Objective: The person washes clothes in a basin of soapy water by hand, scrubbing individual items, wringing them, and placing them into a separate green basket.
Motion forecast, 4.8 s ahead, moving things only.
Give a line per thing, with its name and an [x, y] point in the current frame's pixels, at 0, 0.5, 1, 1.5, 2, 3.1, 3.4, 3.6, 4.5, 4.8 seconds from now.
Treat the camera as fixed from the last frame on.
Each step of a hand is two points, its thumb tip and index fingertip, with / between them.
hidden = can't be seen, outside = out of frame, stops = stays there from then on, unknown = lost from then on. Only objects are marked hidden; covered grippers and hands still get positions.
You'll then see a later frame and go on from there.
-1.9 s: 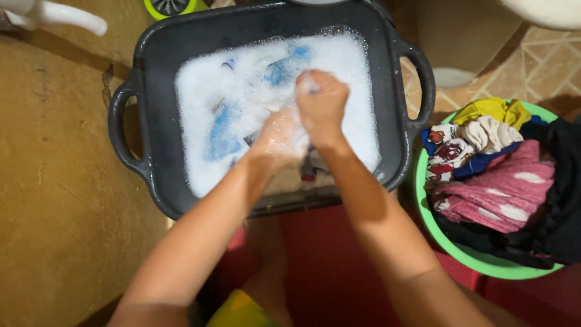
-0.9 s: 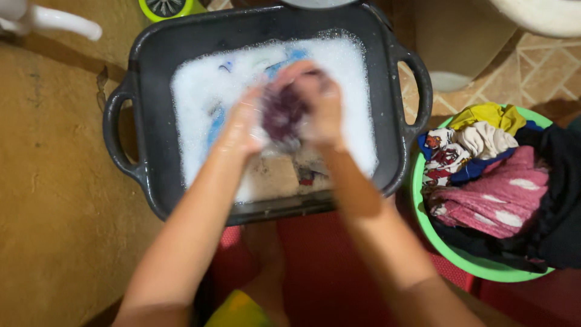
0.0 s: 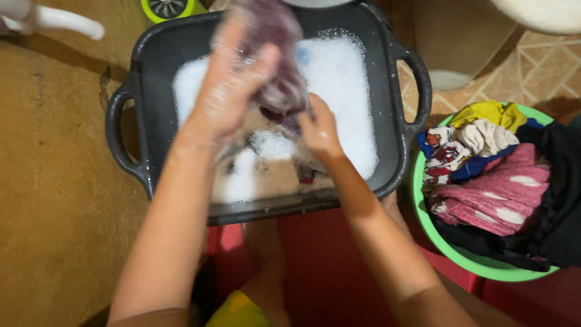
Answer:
dark maroon garment: [275, 59] [297, 157] [280, 85] [322, 139] [298, 138] [294, 110] [258, 74] [270, 103] [284, 64] [318, 93]
left hand: [270, 60]/[265, 27] [286, 112]/[297, 112] [232, 39]/[245, 46] [276, 105]/[284, 109] [294, 122]/[287, 125] [301, 81]/[305, 73] [239, 59]/[237, 41] [266, 96]/[274, 89] [277, 93]/[269, 36] [267, 108]/[276, 67]
right hand: [297, 106]/[294, 85] [271, 92]/[274, 108] [275, 115]/[287, 86] [243, 104]/[258, 112] [284, 83]/[284, 92] [290, 84]/[289, 72] [274, 104]/[282, 88] [245, 109]/[255, 102] [300, 56]/[300, 72] [345, 48]/[342, 54]

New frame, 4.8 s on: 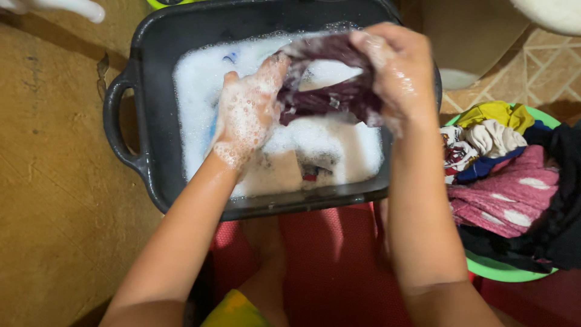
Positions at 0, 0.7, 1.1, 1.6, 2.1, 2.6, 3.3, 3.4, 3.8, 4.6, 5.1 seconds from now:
dark maroon garment: [327, 86] [274, 102] [312, 108] [292, 49] [306, 143] [287, 92] [292, 101] [290, 101] [281, 103] [280, 97] [300, 109]
left hand: [273, 100]/[283, 58] [236, 58]/[245, 75] [293, 86]/[305, 98] [290, 59]/[281, 8] [266, 99]/[287, 108] [295, 92]/[298, 95] [272, 96]/[296, 106] [272, 88]/[295, 99] [266, 94]/[285, 102] [257, 55]/[285, 72] [300, 79]/[297, 87]
right hand: [357, 40]/[354, 46] [302, 77]/[294, 79] [283, 70]/[286, 73] [290, 100]/[290, 80] [276, 75]/[280, 82] [299, 72]/[297, 62] [281, 69]/[279, 86] [286, 72]/[285, 85] [299, 125]/[297, 94] [287, 116]/[272, 95] [277, 130]/[277, 115]

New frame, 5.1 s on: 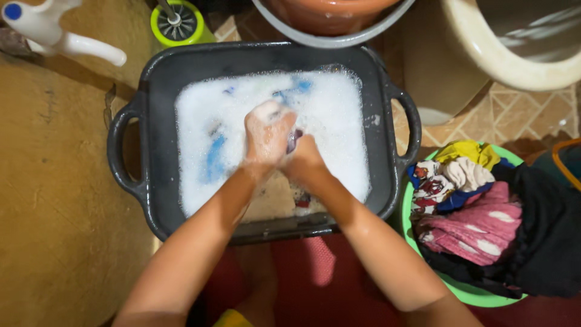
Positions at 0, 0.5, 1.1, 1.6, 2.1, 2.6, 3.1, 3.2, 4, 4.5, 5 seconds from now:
light blue garment with dark waistband: hidden hidden hidden hidden [294, 157] [320, 109] [335, 123] [346, 119] [291, 123] [258, 135] [258, 150]
small white soap bar: hidden hidden hidden hidden hidden hidden hidden hidden [340, 144] [311, 143] [272, 142]
left hand: [294, 114]/[291, 120] [254, 111]/[245, 107] [268, 172]/[262, 160] [285, 148]/[278, 132] [296, 165]/[289, 138] [309, 139]/[302, 108] [334, 136]/[334, 104] [332, 133]/[330, 114] [275, 124]/[296, 105] [290, 149]/[293, 134] [282, 143]/[286, 129]
right hand: [270, 158]/[270, 144] outside [292, 163]/[302, 158] [322, 147]/[318, 145] [304, 147]/[300, 139] [328, 124]/[326, 89] [351, 158]/[344, 116] [351, 148]/[339, 116] [335, 121]/[331, 122] [277, 132]/[269, 120] [268, 146]/[280, 129]

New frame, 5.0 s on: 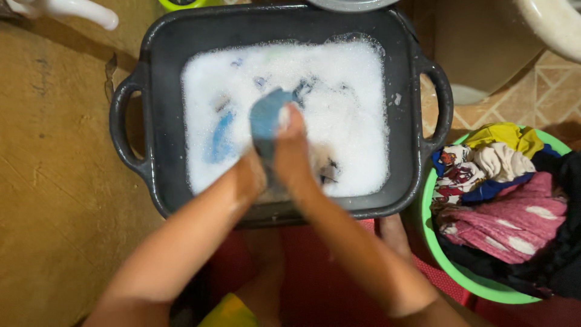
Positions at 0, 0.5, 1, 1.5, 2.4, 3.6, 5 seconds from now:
light blue garment with dark waistband: [270, 127] [281, 140] [278, 123] [316, 117] [287, 107] [268, 107] [279, 105]
small white soap bar: [284, 118] [295, 110] [307, 101] [316, 110] [328, 122] hidden hidden
left hand: [295, 119]/[299, 105] [307, 130]/[313, 116] [298, 126]/[305, 114] [300, 121]/[306, 106] [267, 89]/[285, 95] [249, 75]/[263, 72] [240, 57]/[267, 71]
right hand: [279, 122]/[293, 104] [296, 111]/[301, 99] [301, 106]/[300, 99] [329, 107]/[318, 98] [321, 125]/[321, 119] [306, 115]/[309, 116] [326, 98]/[329, 97]

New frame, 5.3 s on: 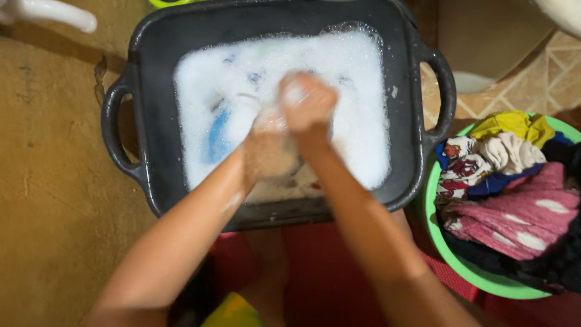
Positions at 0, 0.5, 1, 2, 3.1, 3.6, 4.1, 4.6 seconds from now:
light blue garment with dark waistband: [300, 136] [288, 111] [287, 93] [275, 85] [310, 121] [284, 117] [310, 121] [317, 112]
left hand: [293, 106]/[311, 122] [265, 86]/[287, 96] [260, 63]/[271, 63] [234, 50]/[255, 56] [321, 138]/[312, 118] [293, 86]/[312, 101] [314, 78]/[323, 91] [293, 76]/[315, 90]
right hand: [265, 87]/[276, 98] [317, 51]/[323, 83] [312, 103]/[322, 99] [315, 85]/[310, 104] [317, 79]/[318, 104] [259, 96]/[271, 119] [346, 60]/[336, 76] [399, 57]/[381, 74]

